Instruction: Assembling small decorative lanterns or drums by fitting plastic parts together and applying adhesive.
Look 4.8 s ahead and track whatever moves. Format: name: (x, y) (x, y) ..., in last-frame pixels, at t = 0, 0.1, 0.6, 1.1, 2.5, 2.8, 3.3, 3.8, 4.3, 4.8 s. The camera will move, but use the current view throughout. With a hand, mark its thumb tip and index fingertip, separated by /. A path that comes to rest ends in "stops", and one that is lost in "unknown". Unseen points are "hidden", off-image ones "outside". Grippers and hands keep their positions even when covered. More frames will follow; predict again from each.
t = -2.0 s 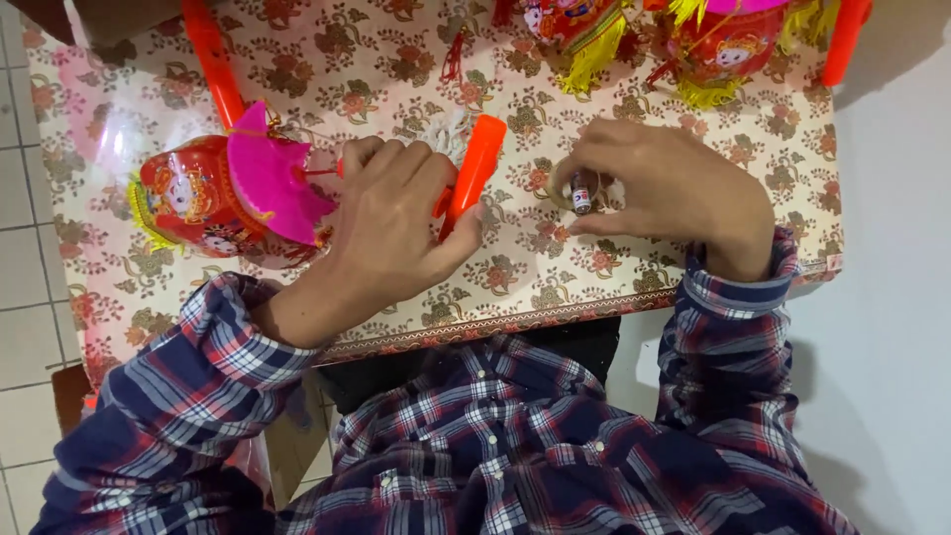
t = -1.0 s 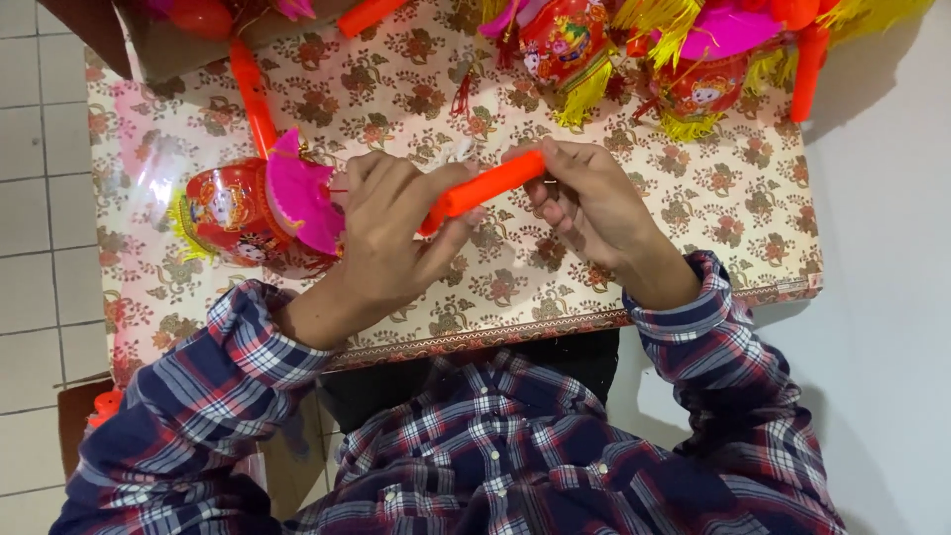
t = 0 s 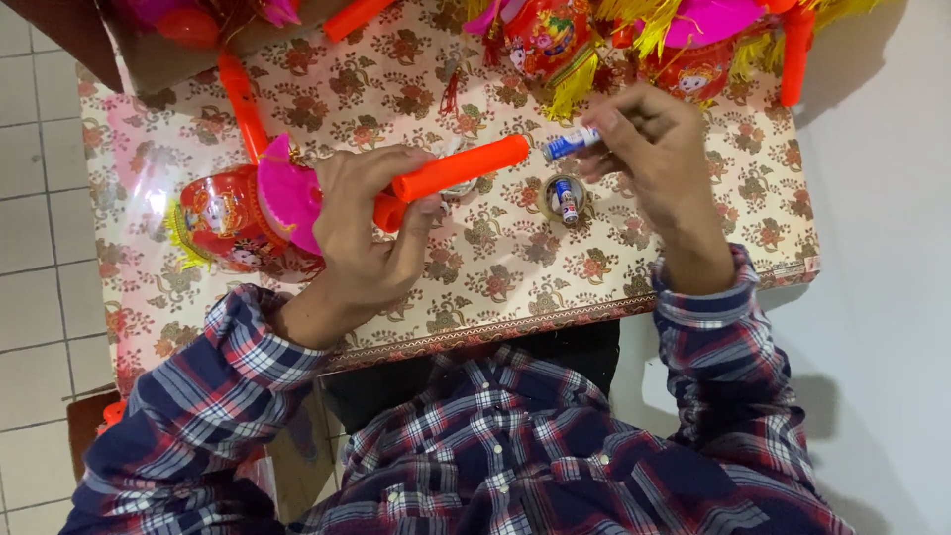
orange plastic handle tube: (462, 166) (470, 167) (477, 174) (479, 204) (508, 157) (509, 158) (509, 171) (505, 165) (498, 170) (496, 170)
blue and white battery: (574, 141) (578, 155) (569, 191) hidden hidden hidden hidden hidden hidden hidden
left hand: (430, 194)/(418, 161) (441, 192)/(429, 161) (456, 193)/(440, 165) (446, 237)/(431, 203) (461, 191)/(457, 157) (462, 193)/(453, 160) (464, 186)/(457, 163) (460, 179)/(458, 160) (444, 178)/(453, 154) (442, 178)/(453, 154)
right hand: (598, 114)/(588, 117) (600, 134)/(600, 141) (557, 232)/(563, 220) (529, 220)/(513, 162) (478, 159)/(479, 139) (470, 161)/(479, 142) (469, 194)/(486, 152) (470, 192)/(475, 144) (475, 199)/(492, 160) (498, 171)/(480, 138)

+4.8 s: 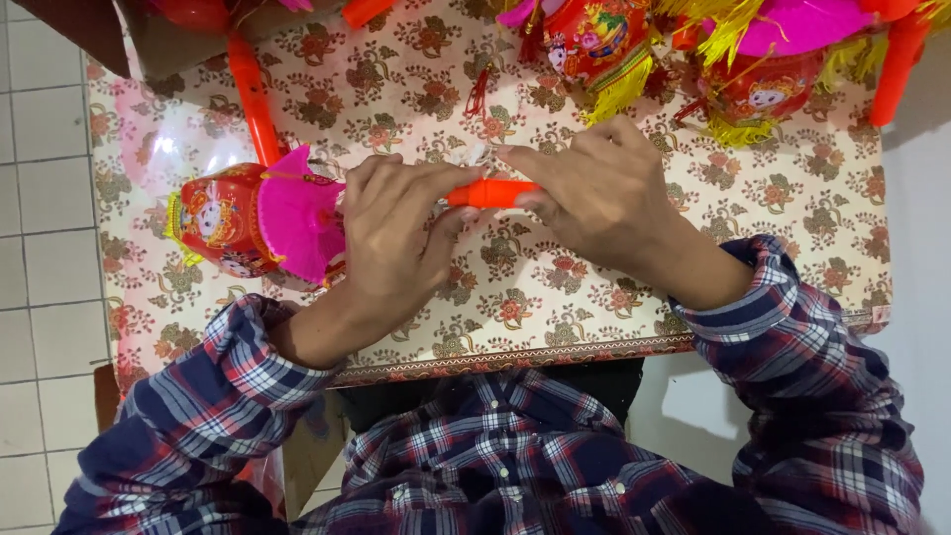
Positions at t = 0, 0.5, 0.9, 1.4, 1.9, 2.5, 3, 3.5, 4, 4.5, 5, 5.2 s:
red lantern with pink roof: (242, 218) (242, 218) (242, 218) (242, 218) (242, 218) (242, 218) (275, 215) (354, 153) (368, 144) (438, 174) stops
orange plastic handle tube: (520, 193) (521, 184) (529, 191) (515, 197) (515, 205) (535, 216) (519, 159) (477, 138) (548, 128) stops
wad of white string: (470, 156) (470, 156) (470, 156) (470, 156) (470, 156) (470, 156) (470, 156) (470, 156) (449, 180) (460, 195) (454, 194) (453, 202)
left hand: (459, 196)/(471, 172) (454, 196)/(461, 167) (462, 199)/(461, 168) (472, 197)/(473, 178) (483, 205)/(476, 177) (437, 243)/(419, 163) (309, 266)/(253, 166) (289, 130)/(362, 115) (291, 108)/(369, 103) (379, 146)/(421, 127) (397, 157)/(423, 138) (409, 159)/(437, 136)
right hand: (521, 199)/(505, 154) (495, 212)/(512, 160) (498, 218)/(528, 160) (533, 189)/(522, 183) (519, 206)/(524, 179) (550, 173)/(531, 203) (517, 155)/(538, 129) (506, 148)/(513, 129) (453, 220)/(425, 187) (471, 229)/(464, 198) (471, 208)/(454, 177) (474, 211)/(465, 190)

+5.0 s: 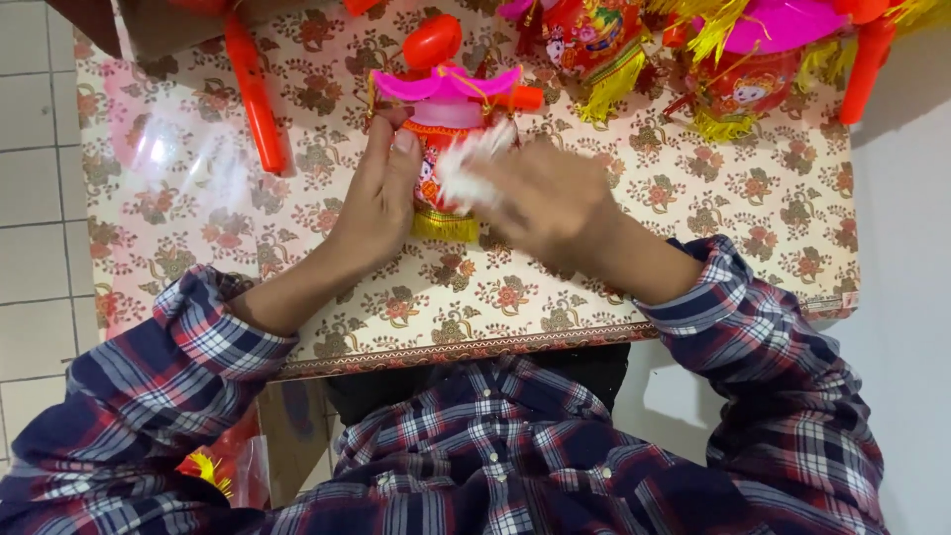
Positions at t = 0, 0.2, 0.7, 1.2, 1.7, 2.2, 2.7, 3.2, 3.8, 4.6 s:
red lantern with pink roof: (443, 160) (446, 161) (446, 162) (438, 162) (453, 159) (459, 163) (471, 169) (471, 140) (463, 167) (452, 175)
wad of white string: (473, 168) (468, 176) (482, 180) (490, 184) (520, 156) (509, 156) (517, 147) (489, 196) (490, 196) (494, 185)
left hand: (406, 138)/(427, 123) (420, 139)/(441, 121) (412, 134)/(445, 108) (377, 121)/(455, 163) (420, 153)/(440, 127) (421, 153)/(453, 120) (423, 152)/(470, 127) (399, 126)/(440, 98) (408, 143)/(457, 132) (380, 132)/(435, 113)
right hand: (475, 191)/(460, 160) (478, 195)/(470, 173) (481, 201)/(482, 189) (476, 217)/(492, 207) (496, 192)/(497, 169) (498, 186)/(490, 164) (513, 171)/(511, 140) (490, 223)/(474, 207) (479, 234)/(472, 235) (492, 227)/(494, 220)

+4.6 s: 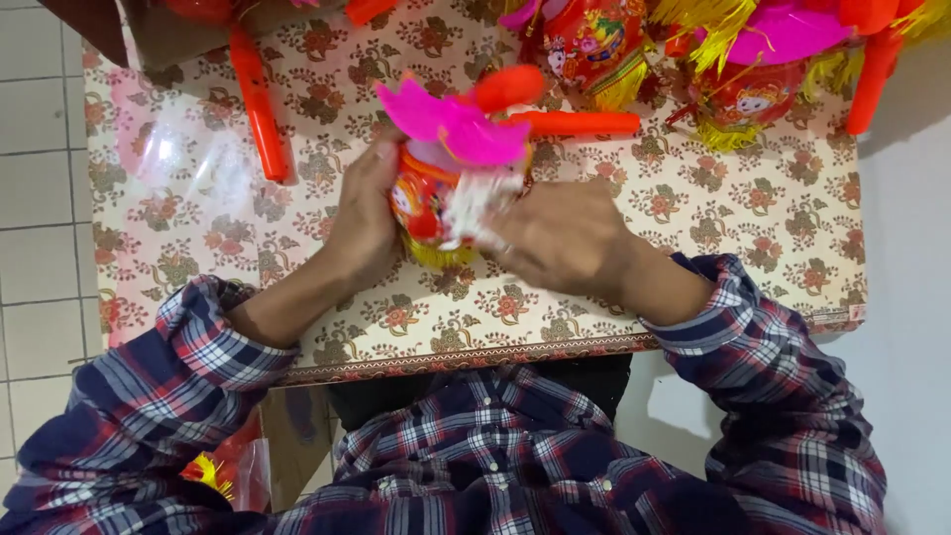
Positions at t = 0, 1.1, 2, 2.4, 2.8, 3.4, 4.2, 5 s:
red lantern with pink roof: (449, 186) (437, 190) (420, 172) (413, 174) (424, 181) (428, 177) (440, 168) (425, 147)
wad of white string: (480, 205) (484, 196) (475, 239) (512, 254) (490, 200) (450, 223) (491, 190) (470, 207)
left hand: (378, 141)/(435, 121) (403, 153)/(430, 128) (367, 117)/(421, 119) (355, 105)/(411, 131) (374, 106)/(442, 127) (362, 125)/(428, 142) (380, 128)/(451, 115) (344, 106)/(437, 120)
right hand: (488, 237)/(491, 230) (499, 203)/(483, 190) (497, 250)/(471, 233) (523, 261)/(527, 257) (519, 236)/(508, 222) (459, 251)/(444, 257) (499, 219)/(488, 211) (484, 225)/(472, 228)

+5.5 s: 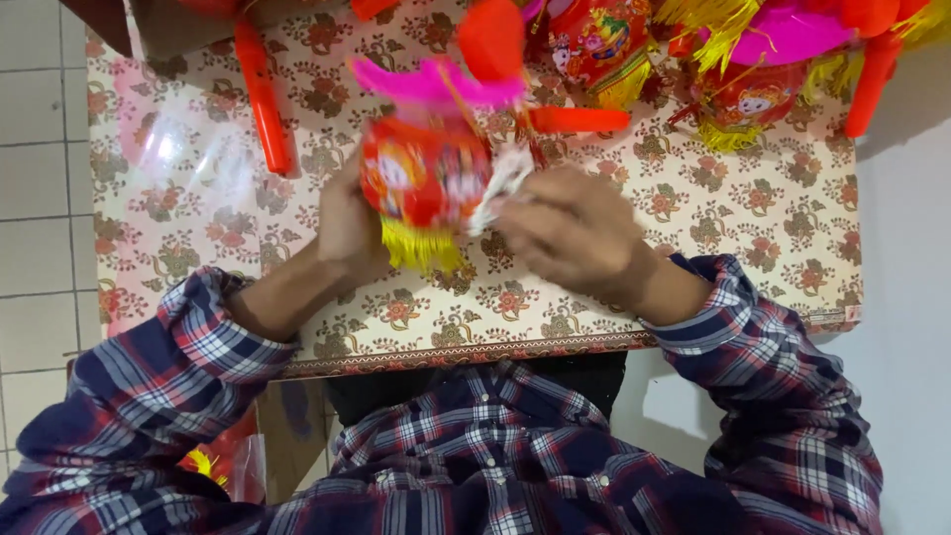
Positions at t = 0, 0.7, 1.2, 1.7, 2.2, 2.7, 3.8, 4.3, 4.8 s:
red lantern with pink roof: (425, 166) (408, 113) (434, 128) (353, 73) (383, 126) (384, 201) outside outside outside
left hand: (369, 126)/(435, 139) (346, 117)/(361, 81) (396, 153)/(385, 124) (311, 104)/(297, 64) (301, 123)/(345, 65) (334, 182)/(356, 175) unknown
right hand: (504, 219)/(489, 211) (500, 189)/(497, 181) (457, 217)/(504, 222) (494, 184)/(506, 186) (480, 183)/(505, 168) (443, 164)/(445, 68) outside outside outside

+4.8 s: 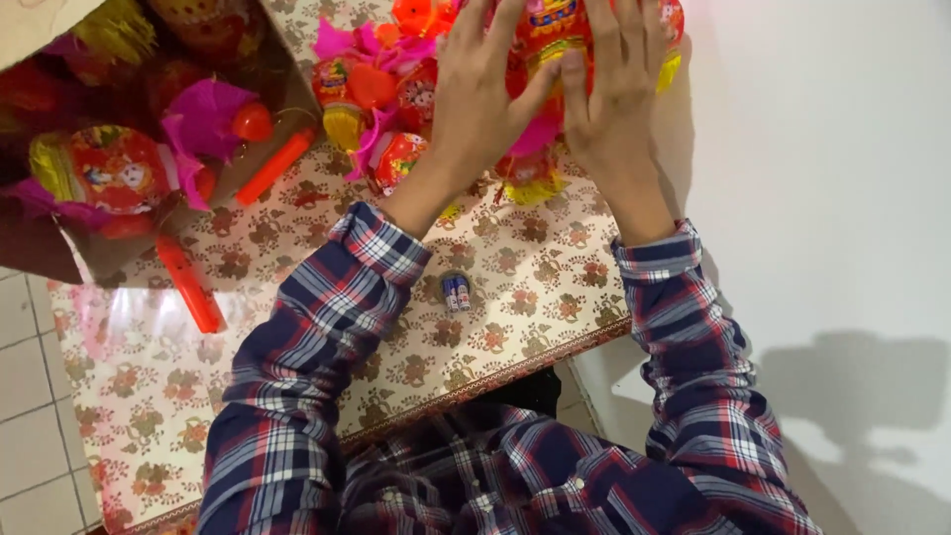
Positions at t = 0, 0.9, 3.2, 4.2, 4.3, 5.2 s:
red lantern with pink roof: (553, 22) (554, 59) (339, 150) hidden hidden hidden
red lantern with pink roof: (119, 168) (119, 168) (157, 244) (268, 257) stops
orange plastic handle tube: (189, 284) (189, 284) (226, 267) (307, 334) (315, 330) (350, 323)
left hand: (559, 56)/outside (542, 88)/(522, 16) (234, 274)/(230, 285) (318, 346)/(303, 360) (323, 344)/(311, 347) (342, 323)/(333, 309)
right hand: (575, 49)/outside (554, 70)/(582, 12) (215, 193)/(233, 138) unknown

